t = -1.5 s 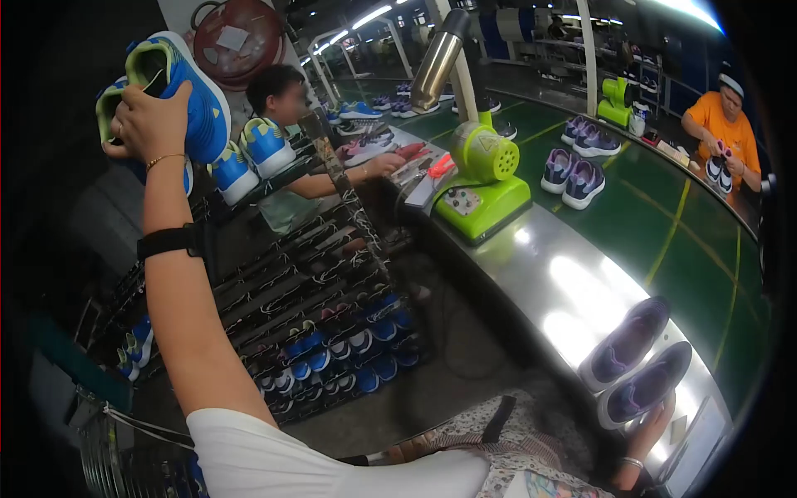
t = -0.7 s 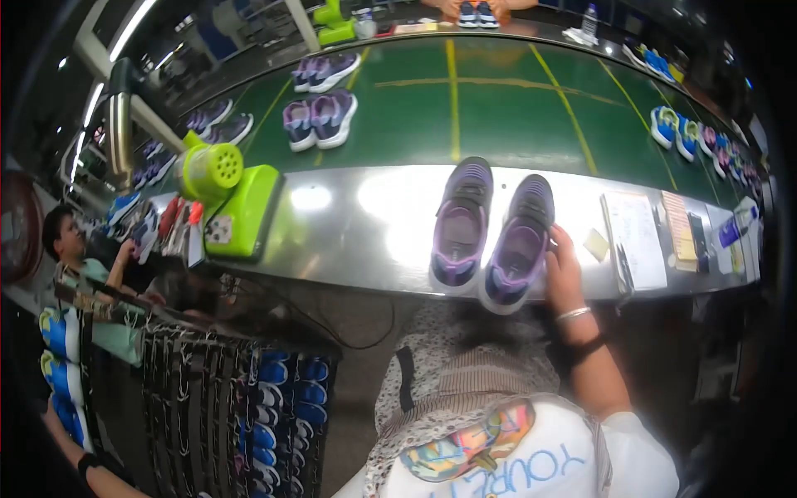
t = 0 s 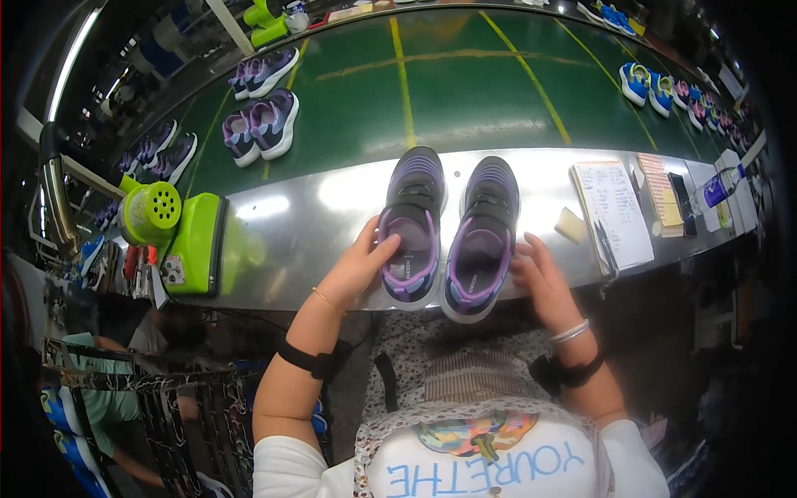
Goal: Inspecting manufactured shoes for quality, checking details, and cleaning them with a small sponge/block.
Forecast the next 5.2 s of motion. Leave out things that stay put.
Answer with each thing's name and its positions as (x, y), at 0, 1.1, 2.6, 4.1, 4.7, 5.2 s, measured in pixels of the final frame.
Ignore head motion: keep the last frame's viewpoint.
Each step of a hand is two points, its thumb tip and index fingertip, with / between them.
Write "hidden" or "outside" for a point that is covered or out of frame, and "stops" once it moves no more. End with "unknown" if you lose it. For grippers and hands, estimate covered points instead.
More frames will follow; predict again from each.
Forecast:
black and purple sneaker: (412, 224) (415, 237) (413, 235) (369, 232) stops
black and purple sneaker: (482, 237) (503, 232) (502, 228) (506, 228) (510, 232) (507, 256)
left hand: (397, 239)/(391, 219) (391, 276)/(406, 254) (386, 236)/(380, 215) (490, 297)/(482, 254) (503, 311)/(498, 267) (512, 341)/(512, 309)
right hand: (521, 262)/(525, 236) (530, 260)/(509, 241) (538, 218)/(535, 196) (534, 209)/(505, 210) (542, 208)/(509, 204) (544, 204)/(504, 205)

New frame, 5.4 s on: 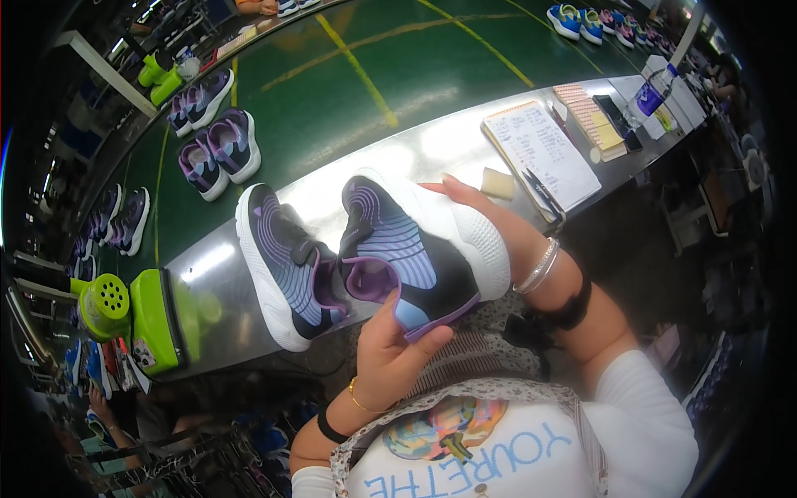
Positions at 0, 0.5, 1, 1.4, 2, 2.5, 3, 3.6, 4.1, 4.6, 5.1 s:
black and purple sneaker: (421, 251) (384, 227) (391, 216) (412, 196) (420, 192) (421, 193) (449, 202) (422, 208) (395, 215) (412, 178) (410, 202)
small red arrow sticker: hidden hidden hidden hidden hidden hidden (509, 179) (435, 187) (404, 193) (431, 141) (441, 159)
left hand: (447, 334)/(439, 300) (444, 296)/(430, 276) (430, 289)/(414, 261) (450, 298)/(442, 274) (447, 310)/(439, 291) (447, 311)/(439, 292) (455, 321)/(455, 297) (443, 304)/(433, 279) (403, 295)/(389, 265) (413, 259)/(401, 220) (419, 288)/(408, 239)
right hand: (441, 180)/(403, 198) (565, 141)/(558, 141) (589, 120)/(590, 117) (592, 118)/(593, 115) (593, 117)/(593, 114) (593, 114)/(593, 112) (533, 172)/(524, 163) (548, 127)/(543, 117) (588, 121)/(588, 120) (581, 103)/(580, 103) (510, 264)/(501, 260)

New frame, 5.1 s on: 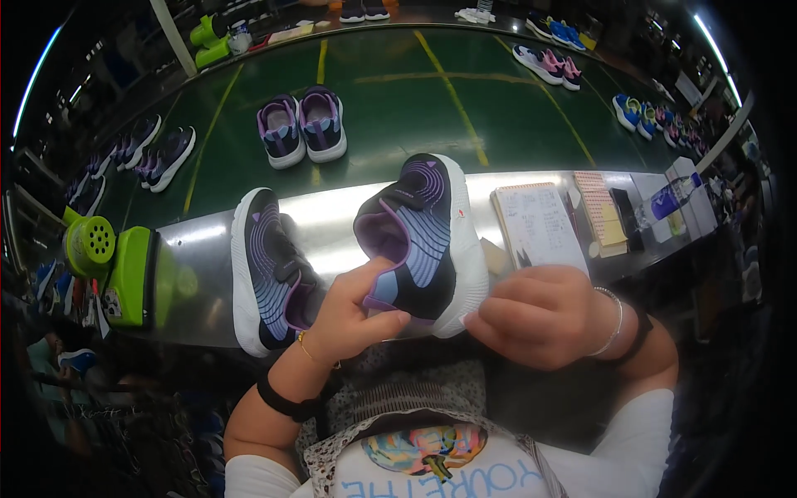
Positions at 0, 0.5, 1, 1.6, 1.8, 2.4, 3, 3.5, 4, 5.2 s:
black and purple sneaker: (270, 274) (270, 274) (266, 269) (275, 269) (277, 269) (231, 270) (105, 466) outside (92, 453) (92, 453)
black and purple sneaker: (421, 245) (350, 243) (343, 259) (344, 249) (347, 249) (323, 262) (85, 384) (113, 473) hidden hidden
black and purple sneaker: (281, 131) (281, 131) (281, 131) (281, 131) (281, 131) (281, 131) (281, 131) (281, 131) (302, 118) (285, 274)
black and purple sneaker: (323, 124) (323, 124) (323, 124) (323, 124) (323, 124) (323, 124) (323, 124) (323, 124) (345, 103) (341, 265)
small red arrow sticker: (463, 320) hidden hidden hidden hidden hidden (133, 419) hidden hidden hidden
left hand: (406, 322)/(409, 276) (387, 325)/(385, 289) (284, 347)/(268, 327) (329, 356)/(328, 353) (336, 357)/(335, 351) (293, 337)/(286, 306) (101, 430)/(96, 408) (122, 483)/(116, 489) (125, 419)/(117, 418) (266, 311)/(256, 272)
right hand: (492, 324)/(485, 318) (479, 329)/(466, 312) (394, 339)/(385, 287) (379, 332)/(370, 294) (379, 331)/(374, 295) (360, 335)/(351, 295) (316, 337)/(304, 283) (296, 329)/(286, 278) (334, 144)/(334, 108) (348, 296)/(374, 249)

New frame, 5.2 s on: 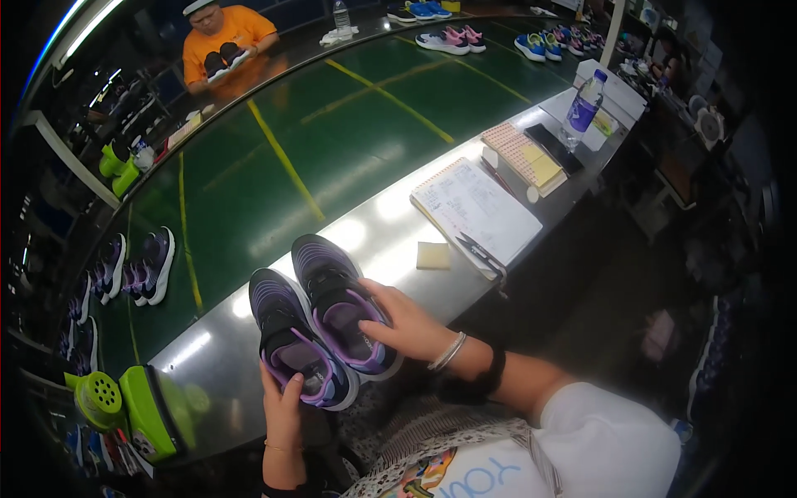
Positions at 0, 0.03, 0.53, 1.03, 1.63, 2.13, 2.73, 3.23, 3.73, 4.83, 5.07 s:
black and purple sneaker: (296, 339) (297, 341) (296, 337) (296, 337) (294, 339) (290, 338) (293, 336) (274, 328) (271, 334) stops
black and purple sneaker: (342, 305) (342, 307) (343, 305) (342, 302) (341, 304) (358, 299) (369, 296) (349, 285) (344, 292) stops
left hand: (297, 378)/(270, 350) (295, 377)/(270, 350) (288, 370)/(268, 347) (285, 374)/(271, 350) (284, 374)/(270, 351) (286, 380)/(275, 354) (289, 383)/(291, 358) (317, 402)/(270, 376) (305, 399)/(277, 368) (240, 358)/(254, 337) (238, 359)/(248, 340)
right hand: (362, 329)/(363, 279) (362, 329)/(363, 280) (361, 322)/(362, 282) (370, 317)/(371, 290) (368, 320)/(369, 290) (397, 305)/(379, 287) (399, 304)/(370, 299) (396, 352)/(380, 310) (383, 358)/(353, 327) (340, 294)/(308, 303) (336, 296)/(311, 306)

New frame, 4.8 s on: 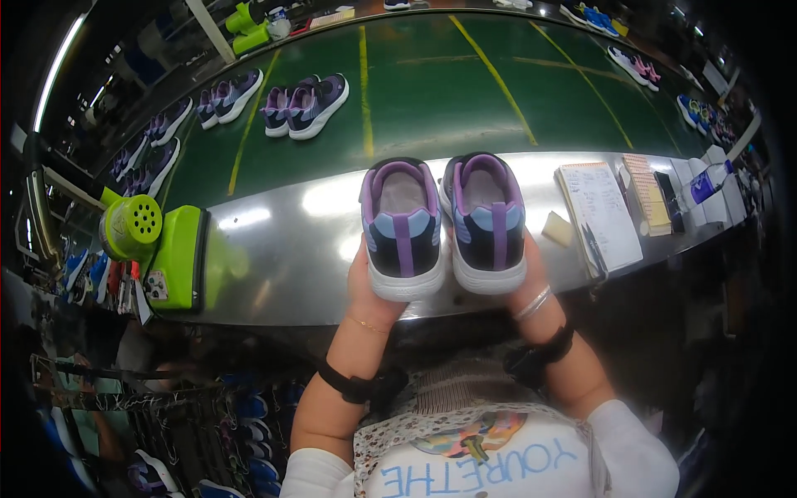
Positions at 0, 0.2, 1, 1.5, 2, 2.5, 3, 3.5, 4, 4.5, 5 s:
black and purple sneaker: (402, 227) (403, 228) (408, 232) (459, 208) (514, 109) (586, 69) stops
black and purple sneaker: (483, 222) (477, 223) (473, 202) (497, 120) (552, 87) (617, 86) stops
black and purple sneaker: (285, 107) (285, 107) (285, 107) (285, 107) (285, 107) (286, 101) (352, 148) (361, 245) (350, 259) (345, 262) (334, 255)
black and purple sneaker: (319, 106) (319, 106) (319, 106) (319, 106) (319, 106) (316, 110) (401, 165) (419, 247) (427, 264) (415, 266) (425, 252)
left hand: (373, 228)/(403, 214) (368, 230)/(394, 214) (368, 255)/(364, 234) (355, 261)/(355, 250) (314, 242)/(313, 231) (284, 146)/(284, 121) (359, 240)/(347, 212) (336, 267)/(332, 245) (330, 283)/(350, 262) (335, 289)/(347, 267) (318, 291)/(332, 262)
right hand: (507, 212)/(474, 207) (501, 213)/(472, 212) (436, 299)/(444, 262) (587, 203)/(530, 170) (554, 143)/(555, 111) (585, 183)/(586, 151) (472, 316)/(478, 280) (425, 281)/(448, 249) (457, 288)/(442, 270) (443, 288)/(425, 271) (438, 305)/(439, 269)

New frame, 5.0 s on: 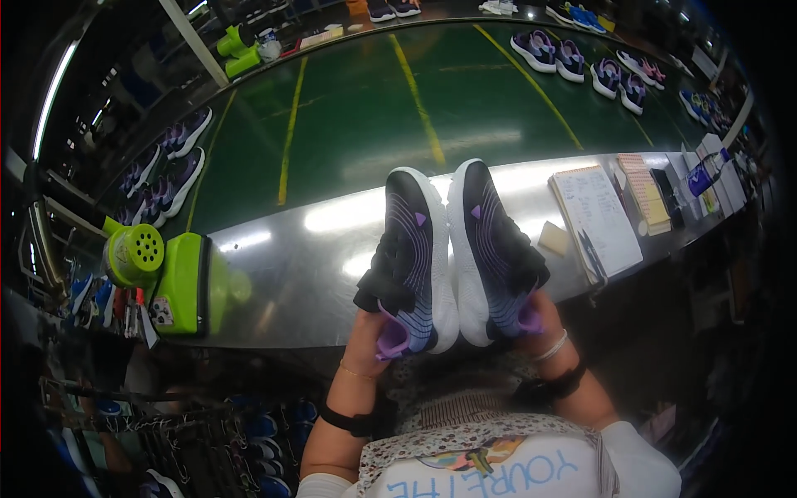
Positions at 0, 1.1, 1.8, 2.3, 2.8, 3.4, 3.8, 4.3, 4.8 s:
black and purple sneaker: (408, 261) (403, 258) (368, 259) stops
black and purple sneaker: (492, 253) (487, 254) (493, 335) (480, 331) (486, 315) (491, 310) (488, 304) (475, 327) (467, 345)
small beige cleaning sponge: (554, 239) (554, 239) (545, 239) (513, 288) (485, 269) (501, 287) (491, 277) (501, 225) (529, 225)
left hand: (389, 301)/(395, 271) (386, 302)/(373, 264) (467, 283)/(468, 272) (455, 270)/(460, 281) (449, 270)/(461, 284) (432, 269)/(454, 286) (430, 270)/(452, 285) (423, 268)/(452, 280) (415, 281)/(456, 289)
right hand: (505, 303)/(502, 268) (503, 313)/(517, 262) (543, 258)/(544, 228) (502, 305)/(505, 275) (474, 286)/(478, 271) (478, 298)/(485, 287) (470, 282)/(475, 285) (491, 233)/(502, 223) (507, 338)/(484, 320)

